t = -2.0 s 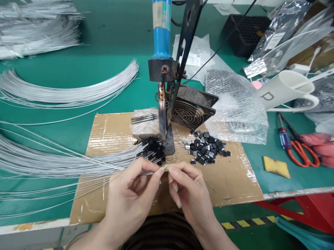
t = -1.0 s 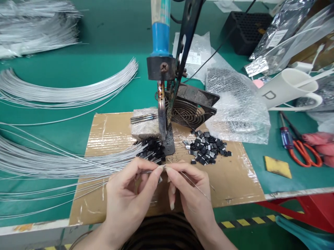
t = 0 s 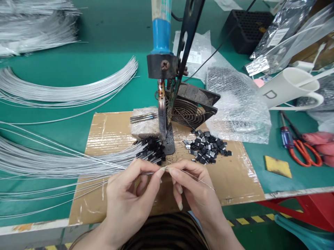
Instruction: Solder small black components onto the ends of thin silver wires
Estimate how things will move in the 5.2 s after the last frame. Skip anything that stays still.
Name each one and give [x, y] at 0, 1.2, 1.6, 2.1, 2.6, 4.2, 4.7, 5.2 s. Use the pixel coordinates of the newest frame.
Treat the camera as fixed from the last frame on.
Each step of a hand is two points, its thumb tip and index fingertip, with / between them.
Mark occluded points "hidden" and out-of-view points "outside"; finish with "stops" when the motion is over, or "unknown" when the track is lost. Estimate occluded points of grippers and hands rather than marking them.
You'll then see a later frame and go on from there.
small bunch of thin silver wires: [78, 154] [76, 156] [79, 155] [80, 155] [83, 155] [84, 152] [81, 147] [81, 143]
small black component: hidden hidden [190, 167] [193, 167] [180, 171] [172, 166] [167, 155] [164, 145]
thin solder wire strand: [196, 177] [210, 184] [218, 180] [217, 195] [214, 184] [198, 172] [195, 178] [190, 174]
left hand: [159, 173]/[160, 176] [157, 166]/[157, 169] [156, 166]/[154, 169] [156, 166]/[155, 169] [162, 170]/[164, 176] [163, 166]/[164, 172] [160, 156]/[159, 161] [158, 148]/[157, 152]
right hand: [171, 169]/[168, 175] [195, 162]/[191, 160] [198, 162]/[195, 163] [194, 168]/[192, 166] [182, 172]/[179, 169] [191, 167]/[178, 151] [190, 164]/[190, 179] [174, 157]/[180, 165]

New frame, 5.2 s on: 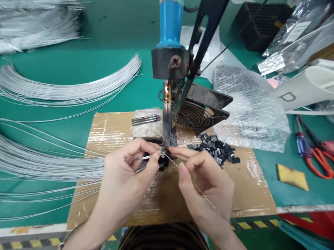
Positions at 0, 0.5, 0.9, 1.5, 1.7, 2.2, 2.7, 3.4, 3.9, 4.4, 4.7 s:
small bunch of thin silver wires: [76, 149] [75, 147] [75, 147] [72, 147] [73, 147] [72, 148] [71, 147] stops

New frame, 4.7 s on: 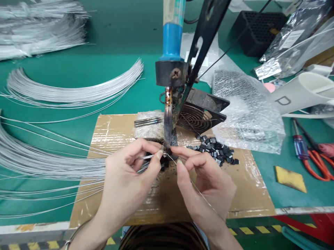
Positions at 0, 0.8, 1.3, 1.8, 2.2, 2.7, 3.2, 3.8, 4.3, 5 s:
small bunch of thin silver wires: [78, 147] [77, 147] [79, 147] [80, 147] [79, 147] [79, 147] [78, 147] [76, 149] [54, 164] hidden
thin solder wire strand: [195, 187] [194, 187] [193, 187] [193, 188] [193, 189] [190, 190] [190, 190] [195, 190] [279, 192] [259, 186]
left hand: [162, 154]/[163, 158] [161, 154]/[163, 158] [161, 154]/[163, 159] [162, 154]/[164, 159] [161, 155]/[163, 159] [160, 155]/[163, 160] [160, 156]/[163, 161] [158, 158]/[161, 164] [137, 163]/[142, 159] [123, 94]/[118, 88]
right hand: [179, 165]/[183, 176] [177, 166]/[180, 174] [176, 168]/[180, 175] [175, 167]/[178, 174] [176, 166]/[178, 172] [174, 168]/[176, 172] [175, 167]/[175, 171] [179, 166]/[182, 172] [278, 171]/[237, 158] [257, 163]/[223, 159]

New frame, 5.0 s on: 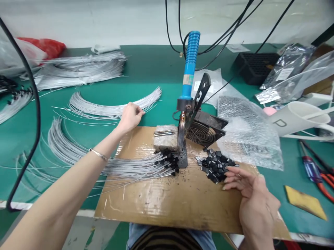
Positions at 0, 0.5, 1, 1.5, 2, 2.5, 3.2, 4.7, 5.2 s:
thin solder wire strand: [264, 198] [258, 202] [252, 195] [252, 196] [216, 214] [199, 209] [199, 207] [200, 193] [199, 192]
small bunch of thin silver wires: hidden hidden [96, 122] [87, 120] [104, 160] [110, 161] [115, 158] [123, 159] [122, 159]
left hand: [145, 111]/[142, 106] [144, 109]/[140, 105] [150, 108]/[146, 102] [142, 109]/[139, 107] [152, 194]/[145, 199] [161, 186]/[154, 195] [174, 192]/[172, 200] [176, 183]/[171, 196] [175, 182]/[171, 193]
right hand: [259, 174]/[229, 171] [252, 175]/[227, 171] [240, 172]/[222, 173] [239, 176]/[223, 176] [213, 193]/[198, 206] [178, 193]/[180, 206] [179, 191]/[180, 202] [182, 185]/[179, 189] [183, 183]/[179, 188]

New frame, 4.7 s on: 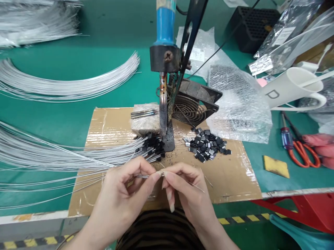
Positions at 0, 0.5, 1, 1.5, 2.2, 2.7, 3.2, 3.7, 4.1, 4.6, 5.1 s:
thin solder wire strand: [187, 181] [186, 180] [186, 179] [185, 182] [189, 186] [189, 181] [189, 182] [205, 181] [209, 177] [207, 178] [201, 177]
small black component: hidden hidden hidden hidden hidden hidden hidden hidden [190, 147] [185, 154] [184, 155]
left hand: [160, 172]/[154, 187] [159, 172]/[155, 184] [157, 172]/[157, 183] [156, 170]/[156, 178] [157, 175]/[160, 177] [156, 177]/[160, 180] [157, 175]/[160, 177] [156, 171]/[156, 170] [156, 170]/[157, 172] [155, 167]/[155, 170] [154, 166]/[153, 171]
right hand: [166, 174]/[163, 179] [167, 173]/[163, 178] [167, 172]/[164, 174] [167, 172]/[162, 173] [168, 173]/[164, 174] [169, 173]/[167, 179] [170, 172]/[166, 175] [185, 161]/[181, 157] [193, 150]/[191, 149] [188, 155]/[187, 151] [187, 156]/[183, 153]

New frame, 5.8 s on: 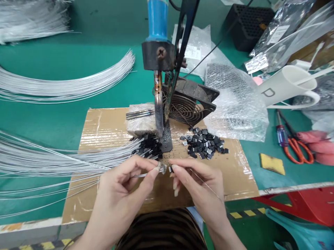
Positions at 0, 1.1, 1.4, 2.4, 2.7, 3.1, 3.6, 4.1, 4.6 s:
thin solder wire strand: [202, 183] [189, 177] [189, 178] [191, 166] [191, 166] [191, 166] [191, 166] [190, 168] [190, 169]
small bunch of thin silver wires: [73, 160] [72, 153] [71, 151] [69, 142] [70, 142] [70, 141] [68, 140] stops
small black component: [171, 169] [165, 162] [163, 155] [162, 141] stops
left hand: [156, 170]/[160, 175] [155, 164]/[157, 169] [154, 158]/[156, 163] [153, 145]/[154, 148] stops
right hand: [173, 167]/[169, 163] [190, 166]/[181, 157] [182, 165]/[184, 178] [173, 152]/[179, 161] [173, 151]/[179, 161] [172, 152]/[179, 162] stops

